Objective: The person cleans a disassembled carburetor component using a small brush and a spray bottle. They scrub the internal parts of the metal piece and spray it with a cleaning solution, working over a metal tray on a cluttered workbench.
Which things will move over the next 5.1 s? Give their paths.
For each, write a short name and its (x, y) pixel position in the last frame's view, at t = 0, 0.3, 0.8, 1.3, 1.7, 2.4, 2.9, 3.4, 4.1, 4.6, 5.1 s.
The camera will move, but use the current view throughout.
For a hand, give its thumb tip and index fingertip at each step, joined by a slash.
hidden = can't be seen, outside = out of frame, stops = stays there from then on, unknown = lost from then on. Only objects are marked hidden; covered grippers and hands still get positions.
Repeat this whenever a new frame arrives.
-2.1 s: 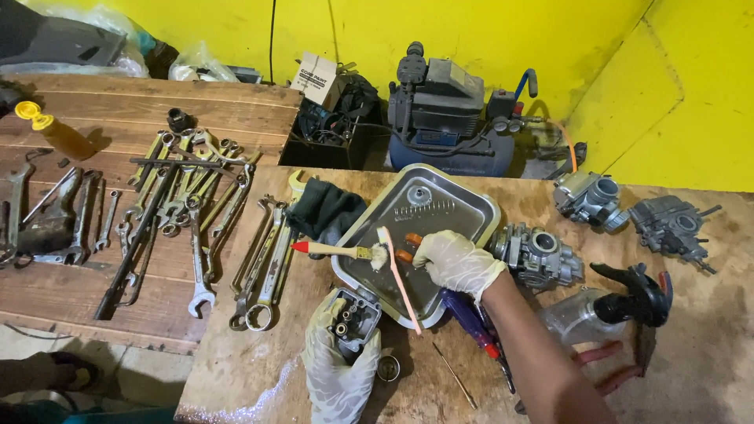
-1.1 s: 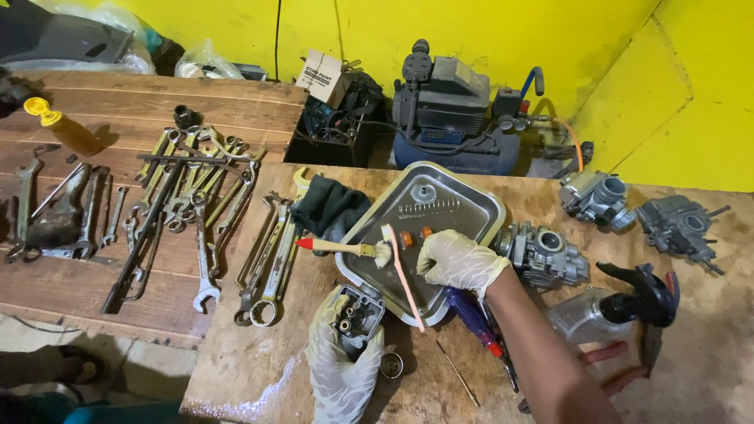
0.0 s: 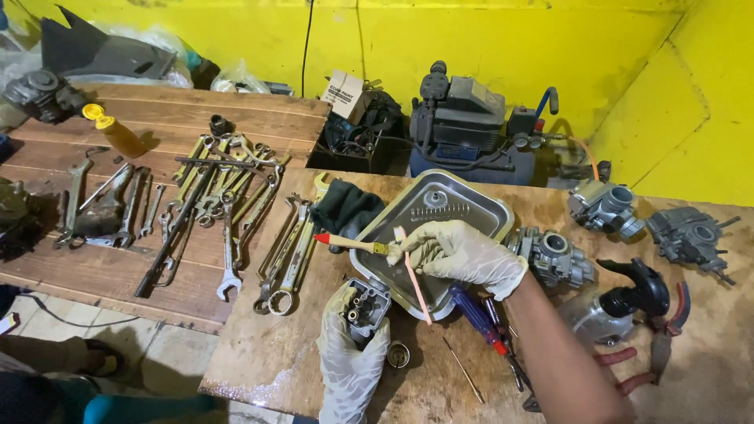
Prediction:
small grey metal carburetor body: (366, 309) (367, 308) (365, 309) (364, 310) (367, 311) (366, 328) stops
small brass carburetor jet: (399, 250) (394, 255) (396, 253) (393, 256) (367, 280) (362, 301) (363, 305) (359, 309) hidden hidden hidden
left hand: (383, 322)/(350, 288) (383, 322)/(350, 291) (381, 321)/(349, 291) (382, 322)/(349, 293) (385, 322)/(352, 293) (386, 329)/(351, 296) (383, 328)/(356, 297) (383, 328)/(355, 297) (381, 329)/(357, 298) (387, 329)/(356, 298) (384, 330)/(362, 302)
right hand: (428, 272)/(399, 260) (421, 274)/(400, 258) (417, 276)/(399, 260) (418, 273)/(397, 263) (377, 286)/(368, 273) (395, 276)/(375, 281) (380, 298)/(361, 298) (382, 300)/(348, 313) (375, 287)/(372, 300) (387, 288)/(378, 291) (376, 301)/(368, 301)

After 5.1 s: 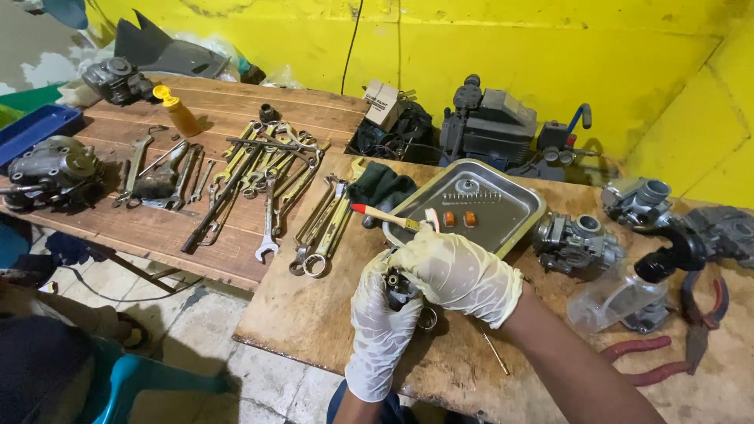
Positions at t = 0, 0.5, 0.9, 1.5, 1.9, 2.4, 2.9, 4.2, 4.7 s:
small grey metal carburetor body: (399, 286) (401, 277) (402, 276) (400, 276) (400, 278) (402, 273) stops
purple-handled screwdriver with red collar: (515, 302) (515, 302) (515, 302) (508, 291) (451, 219) (432, 226) (427, 222) (397, 217) (406, 217)
right hand: (406, 271)/(398, 271) (418, 256)/(409, 255) (475, 243)/(496, 243) (481, 255)/(491, 261) (459, 196)/(468, 180) (443, 211)/(436, 203) (445, 214)/(440, 163) (396, 207)/(384, 161) (406, 207)/(407, 164)

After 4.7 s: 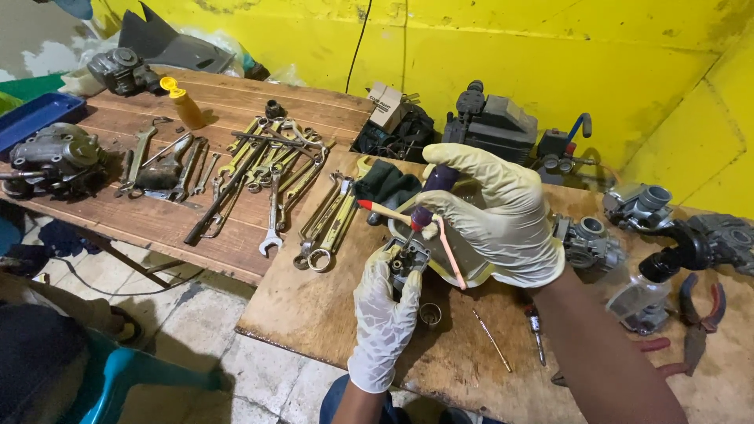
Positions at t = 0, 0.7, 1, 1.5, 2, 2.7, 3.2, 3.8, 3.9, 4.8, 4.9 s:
left hand: (413, 271)/(400, 248) (406, 259)/(394, 237) (402, 252)/(401, 246) (403, 254)/(403, 248) (404, 256)/(406, 249) (405, 254)/(405, 247) (400, 256)/(408, 248) (403, 253)/(406, 247) stops
right hand: (424, 197)/(427, 154) (416, 195)/(430, 150) (413, 198)/(427, 153) (430, 179)/(432, 138) (430, 175)/(433, 131) (426, 174)/(421, 122) (419, 180)/(418, 131) (415, 185)/(412, 131) (412, 185)/(412, 133) (411, 185)/(402, 127) (402, 191)/(401, 132)

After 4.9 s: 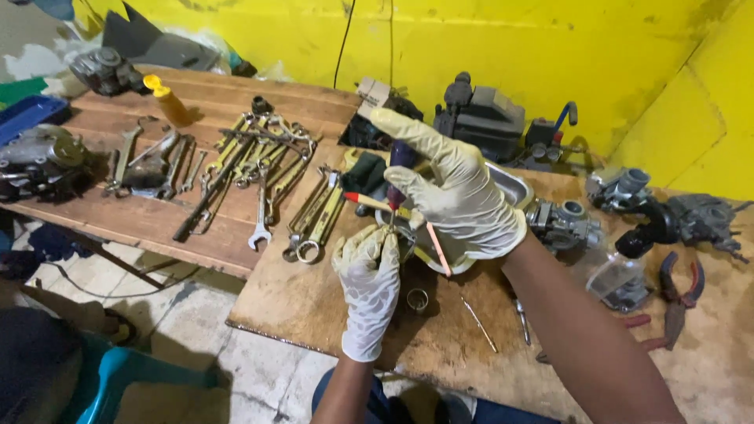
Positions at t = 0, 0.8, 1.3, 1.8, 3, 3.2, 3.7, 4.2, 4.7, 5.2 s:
right hand: (379, 176)/(375, 117) (407, 169)/(408, 128) (402, 172)/(398, 129) (386, 179)/(381, 126) (399, 170)/(404, 124) (394, 174)/(396, 132) (401, 168)/(387, 128) (389, 173)/(375, 133) (387, 179)/(398, 135) (386, 184)/(394, 139)

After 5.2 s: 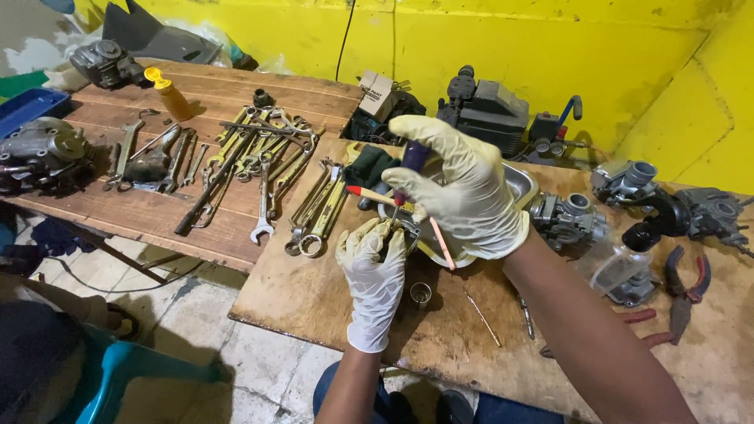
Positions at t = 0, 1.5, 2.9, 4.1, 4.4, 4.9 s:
purple-handled screwdriver with red collar: (405, 179) (465, 322) (471, 307) stops
right hand: (389, 172)/(398, 126) (465, 309)/(449, 326) (451, 232)/(442, 231) (450, 216)/(445, 221) (450, 217)/(445, 221) (448, 218)/(443, 209)

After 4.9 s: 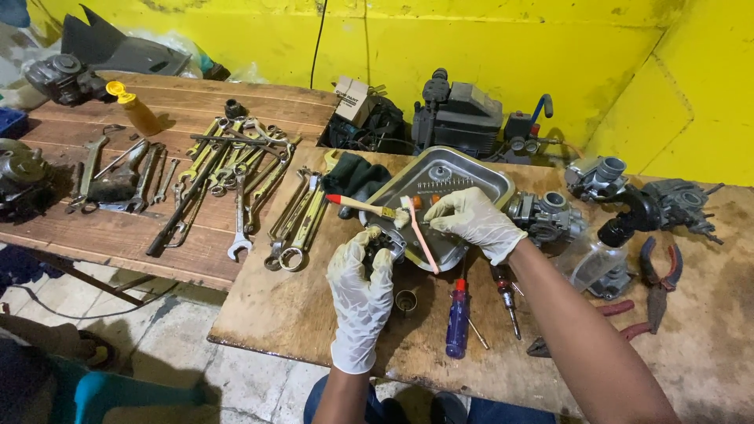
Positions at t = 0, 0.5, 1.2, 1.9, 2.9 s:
thin brass jet tube: (426, 221) (426, 216) (428, 215) (423, 220) (402, 238)
left hand: (390, 250)/(375, 233) (387, 251)/(377, 233) (385, 252)/(376, 235) (375, 259)/(361, 242) (381, 253)/(363, 237)
right hand: (430, 224)/(425, 214) (427, 229)/(423, 207) (429, 231)/(423, 207) (425, 236)/(419, 214) (411, 253)/(402, 239)

